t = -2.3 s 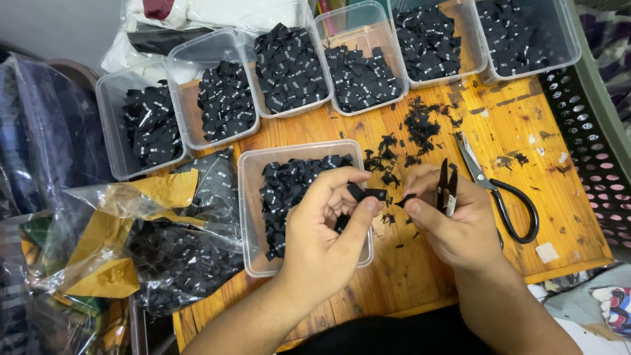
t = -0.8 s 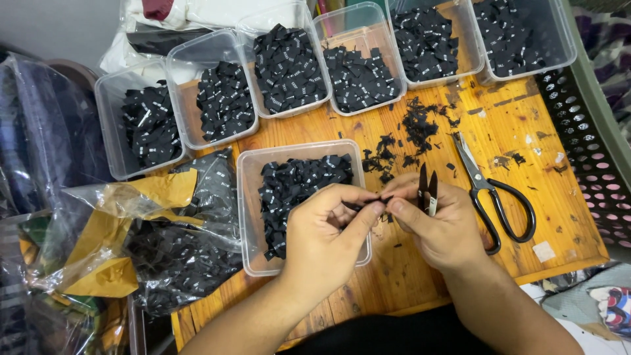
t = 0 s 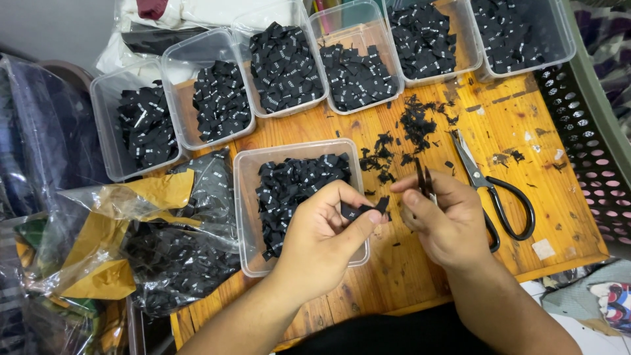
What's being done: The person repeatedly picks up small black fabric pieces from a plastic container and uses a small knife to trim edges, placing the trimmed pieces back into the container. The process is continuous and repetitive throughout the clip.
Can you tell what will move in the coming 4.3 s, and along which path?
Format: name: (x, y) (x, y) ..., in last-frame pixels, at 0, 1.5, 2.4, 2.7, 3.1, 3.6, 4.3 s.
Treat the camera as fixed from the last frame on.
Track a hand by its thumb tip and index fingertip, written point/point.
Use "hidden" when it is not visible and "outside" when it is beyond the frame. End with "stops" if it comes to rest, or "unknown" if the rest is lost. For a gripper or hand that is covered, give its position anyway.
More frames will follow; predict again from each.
small black thread snips: (426, 184) (385, 213) (385, 213) (385, 214) (393, 205) (425, 203) (444, 195)
small black fabric label: (379, 206) (369, 203) (369, 205) (370, 205) (374, 209) (380, 220) (391, 205)
left hand: (380, 215)/(369, 218) (367, 209)/(371, 205) (368, 211)/(372, 206) (370, 211)/(372, 206) (372, 214)/(375, 206) (391, 228)/(386, 213) (376, 220)/(385, 209)
right hand: (407, 198)/(395, 190) (394, 225)/(381, 238) (387, 225)/(381, 237) (387, 225)/(385, 239) (398, 215)/(390, 234) (393, 218)/(393, 224) (409, 202)/(404, 207)

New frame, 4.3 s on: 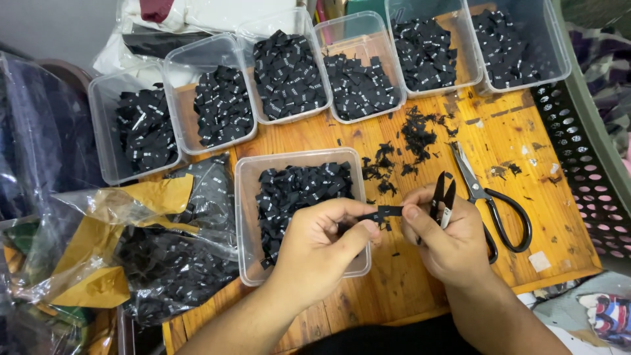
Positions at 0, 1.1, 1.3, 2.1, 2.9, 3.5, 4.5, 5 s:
small black thread snips: (442, 202) (394, 210) (394, 210) (397, 238) (384, 244) (384, 244) (384, 242) (387, 238)
small black fabric label: hidden (317, 222) (331, 218) (348, 232) (371, 238) (371, 239) (374, 237) (377, 235)
left hand: (375, 225)/(383, 215) (308, 215)/(336, 210) (322, 226)/(336, 216) (347, 236)/(352, 226) (369, 240)/(373, 232) (370, 241)/(374, 234) (373, 239)/(375, 235) (372, 236)/(377, 234)
right hand: (407, 209)/(402, 213) (366, 212)/(357, 190) (359, 219)/(352, 204) (410, 250)/(376, 249) (390, 261)/(375, 256) (388, 259)/(376, 256) (386, 253)/(379, 258) (389, 249)/(376, 253)

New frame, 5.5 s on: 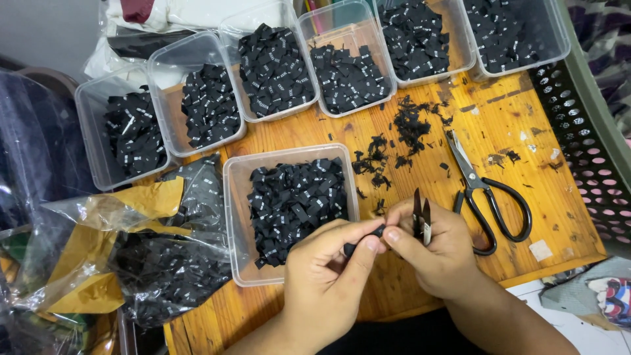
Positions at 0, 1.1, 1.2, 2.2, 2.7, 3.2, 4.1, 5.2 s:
small black thread snips: (422, 219) (409, 231) (406, 233) (387, 238) (386, 236) (398, 228) (391, 196) (396, 226)
small black fabric label: hidden hidden hidden hidden hidden hidden (324, 233) (348, 230)
left hand: (375, 239)/(384, 222) (370, 236)/(364, 235) (369, 236)/(364, 233) (361, 237)/(366, 227) (363, 236)/(369, 229) (365, 235)/(372, 226) (305, 230)/(316, 204) (344, 244)/(343, 234)
right hand: (389, 231)/(387, 229) (377, 243)/(377, 244) (373, 246)/(375, 247) (386, 252)/(375, 231) (386, 250)/(374, 232) (399, 243)/(383, 232) (357, 193)/(353, 169) (363, 241)/(363, 237)

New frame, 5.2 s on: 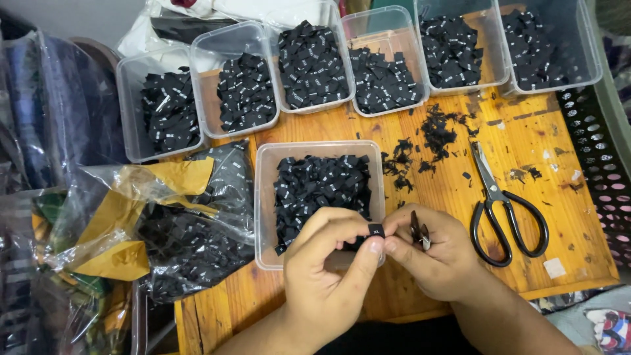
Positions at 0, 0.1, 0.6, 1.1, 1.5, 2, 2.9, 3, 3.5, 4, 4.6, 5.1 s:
small black thread snips: (420, 232) (418, 233) (418, 231) (424, 226) (423, 227) (432, 228) (426, 228) (411, 229) (388, 237) stops
right hand: (386, 242)/(385, 239) (384, 244)/(383, 242) (384, 246)/(384, 242) (391, 244)/(385, 236) (388, 239)/(393, 239) (393, 242)/(393, 235) (433, 244)/(398, 229) (414, 243)/(390, 236) (387, 251)/(375, 246) (387, 250)/(379, 248) stops

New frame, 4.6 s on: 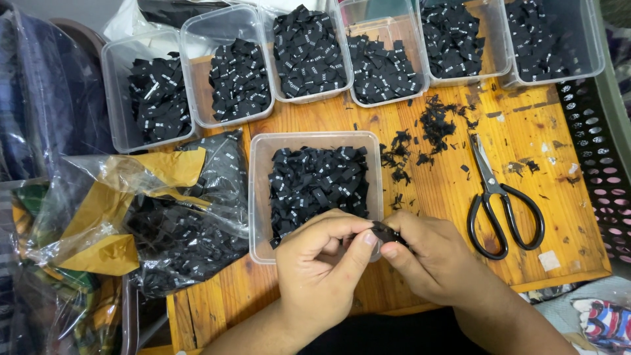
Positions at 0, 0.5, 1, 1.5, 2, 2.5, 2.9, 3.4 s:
small black thread snips: (388, 235) (389, 234) (414, 209) (393, 234) (393, 233) (393, 234) (391, 235) (406, 215)
right hand: (387, 249)/(382, 247) (387, 248)/(380, 246) (412, 222)/(405, 239) (389, 246)/(389, 244) (388, 247)/(387, 244) (390, 247)/(387, 247) (386, 247)/(386, 247) (406, 231)/(399, 238)

